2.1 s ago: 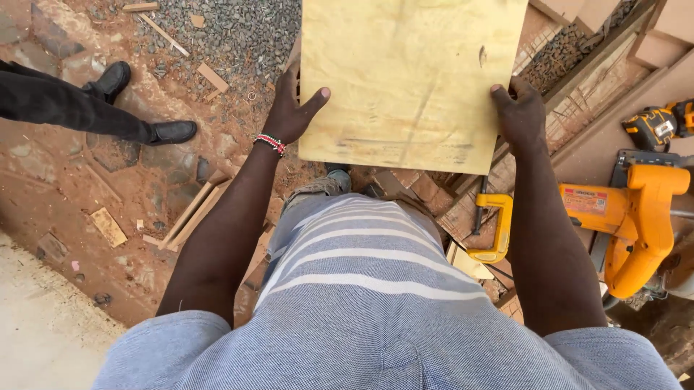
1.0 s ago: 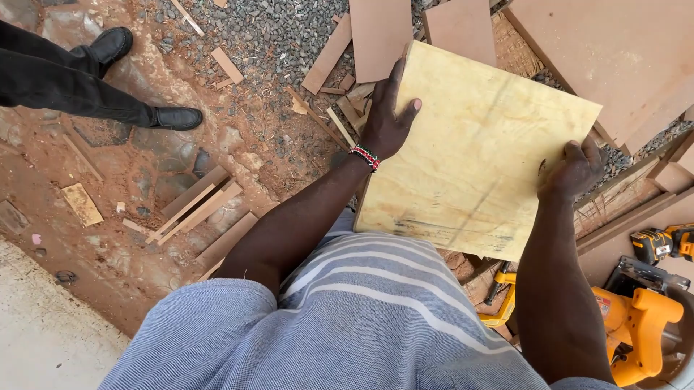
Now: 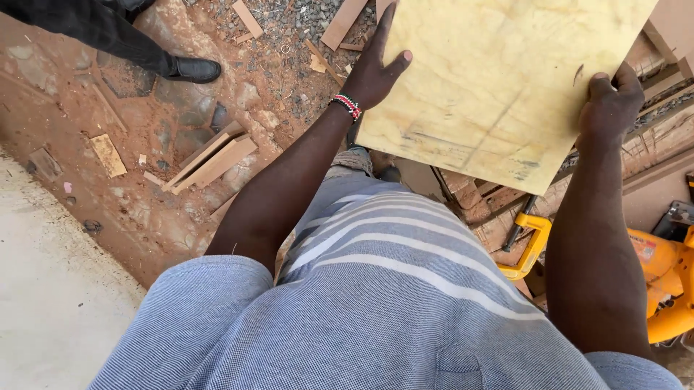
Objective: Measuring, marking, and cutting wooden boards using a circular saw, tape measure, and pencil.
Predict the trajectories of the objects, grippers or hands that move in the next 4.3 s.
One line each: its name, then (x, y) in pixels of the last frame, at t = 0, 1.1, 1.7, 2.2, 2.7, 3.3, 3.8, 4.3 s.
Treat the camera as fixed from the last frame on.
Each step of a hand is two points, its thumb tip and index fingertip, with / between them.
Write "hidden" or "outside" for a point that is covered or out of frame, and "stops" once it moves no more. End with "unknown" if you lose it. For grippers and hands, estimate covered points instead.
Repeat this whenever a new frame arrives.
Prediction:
yellow plywood panel: (499, 74) (457, 93) (475, 79) (498, 73) (480, 91) (400, 149) (352, 196) (275, 215)
left hand: (410, 52)/(394, 4) (367, 142)/(351, 122) (402, 52)/(385, 39) (396, 20)/(392, 34) (313, 89)/(328, 97) (279, 227)/(297, 217) (278, 314)/(278, 301) (227, 344)/(234, 329)
right hand: (596, 82)/(595, 81) (532, 195)/(541, 188) (585, 127)/(579, 134) (596, 103)/(587, 113) (581, 156)/(597, 128) (489, 195)/(478, 168) (427, 201)/(408, 180) (295, 226)/(281, 204)

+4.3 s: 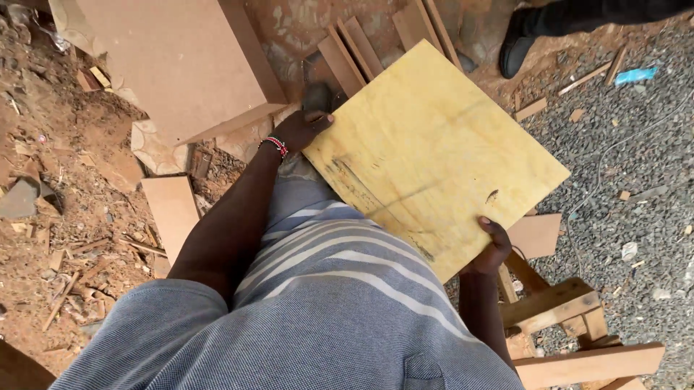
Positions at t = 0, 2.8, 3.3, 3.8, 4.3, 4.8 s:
yellow plywood panel: (434, 160) outside outside outside outside hidden
right hand: (482, 223)/(487, 200) outside (330, 53)/(346, 48) (264, 111)/(278, 112) (379, 246)/(378, 239) (281, 159)/(275, 155)

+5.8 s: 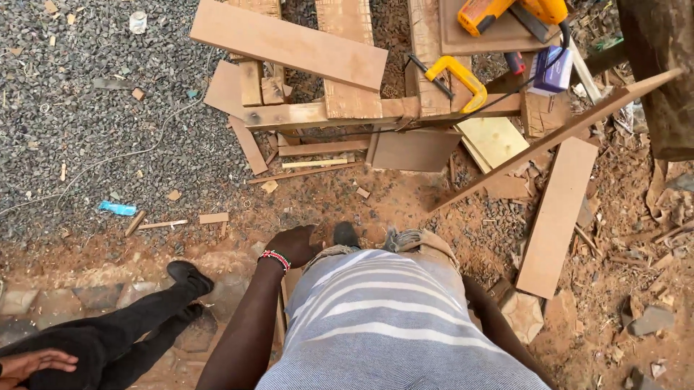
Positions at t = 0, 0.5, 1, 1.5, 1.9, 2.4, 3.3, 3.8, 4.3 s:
orange circular saw: (520, 9) (520, 9) (520, 9) outside outside outside outside outside outside
left hand: (326, 240)/(316, 227) (330, 199)/(318, 191) (380, 113)/(362, 92) (380, 100)/(359, 67) (391, 96)/(358, 65) stops
right hand: (438, 266)/(439, 256) (457, 195)/(452, 195) outside outside (529, 2)/outside outside outside outside outside

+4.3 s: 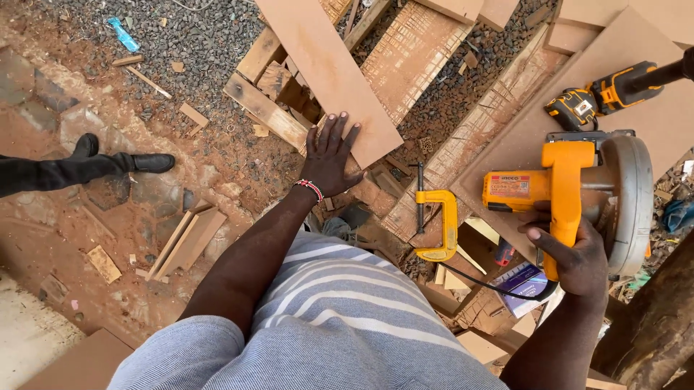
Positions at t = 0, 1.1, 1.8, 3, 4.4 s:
orange circular saw: (569, 195) (577, 185) (544, 186) (544, 186) (579, 200)
left hand: (366, 174)/(357, 124) (364, 172)/(356, 122) (330, 170)/(352, 134) (334, 140)/(341, 143) (388, 220)/(392, 216)
right hand: (530, 229)/(535, 210) (534, 222)/(552, 215) (532, 244)/(583, 257) (338, 219)/(338, 210) (533, 214)/(538, 210)

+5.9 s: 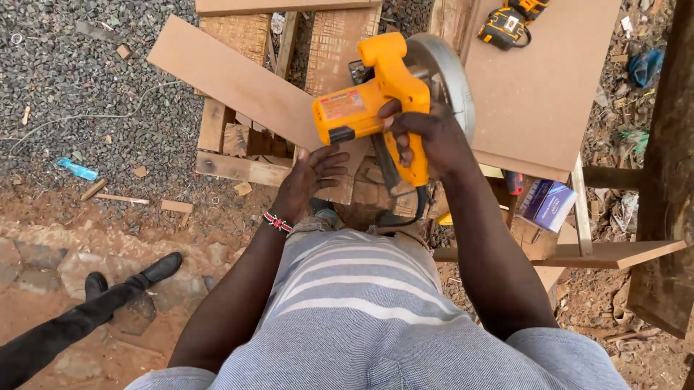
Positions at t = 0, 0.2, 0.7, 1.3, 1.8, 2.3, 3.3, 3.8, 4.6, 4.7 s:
orange circular saw: (396, 100) (387, 56) (378, 57) (396, 68) (384, 73) (377, 55) (379, 37) (377, 48) (377, 54) (383, 58)
black and orange cordless drill: (520, 11) (520, 11) (520, 11) (520, 11) outside outside outside hidden hidden hidden
black and yellow tape measure: hidden hidden hidden hidden hidden (502, 0) (502, 0) (479, 3) outside outside
left hand: (301, 149)/(339, 145) (284, 142)/(316, 145) (297, 139)/(317, 140) (433, 77)/(434, 72) (423, 51)/(415, 25) (428, 45)/(417, 24) (429, 48)/(423, 16) (423, 48)/(418, 17) (428, 56)/(421, 25) (429, 58)/(424, 29)
right hand: (391, 128)/(384, 119) (382, 75)/(373, 71) (367, 84)/(365, 69) (434, 151)/(437, 135) outside outside outside (465, 44)/(468, 15) outside (526, 54)/(549, 32)

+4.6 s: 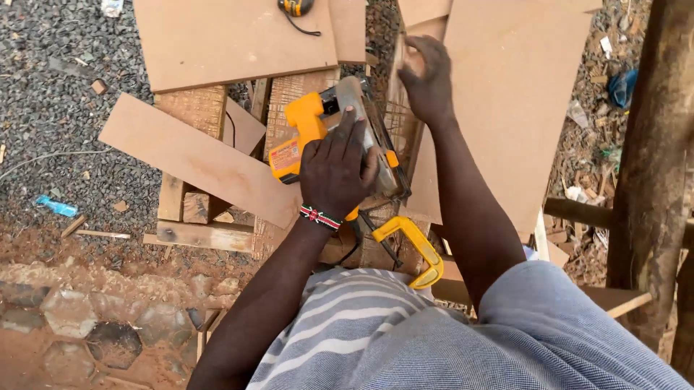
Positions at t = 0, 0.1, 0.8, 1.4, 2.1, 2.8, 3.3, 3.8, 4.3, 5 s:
orange circular saw: (325, 139) (331, 141) (347, 149) (343, 161) stops
wide brown MDF board: (501, 108) (501, 108) (489, 146) (514, 150) (569, 221) (541, 268) (375, 185) (202, 203) (156, 245) (175, 204)
left hand: (374, 146)/(363, 119) (374, 147)/(367, 122) (373, 150)/(369, 126) (373, 211)/(374, 185) (367, 278)/(376, 269) (323, 295)/(332, 289) (150, 294)/(218, 258) (96, 272)/(113, 279) (64, 268)/(79, 279) (82, 210)/(91, 218)
right hand: (399, 63)/(405, 39) (484, 116)/(505, 98) (501, 170)/(551, 171) (546, 176)/(556, 181) (605, 275)/(599, 255) (580, 329)/(584, 293) (447, 307)/(453, 263) (314, 238)/(310, 197) (269, 258)/(279, 235) (271, 245)/(289, 222)

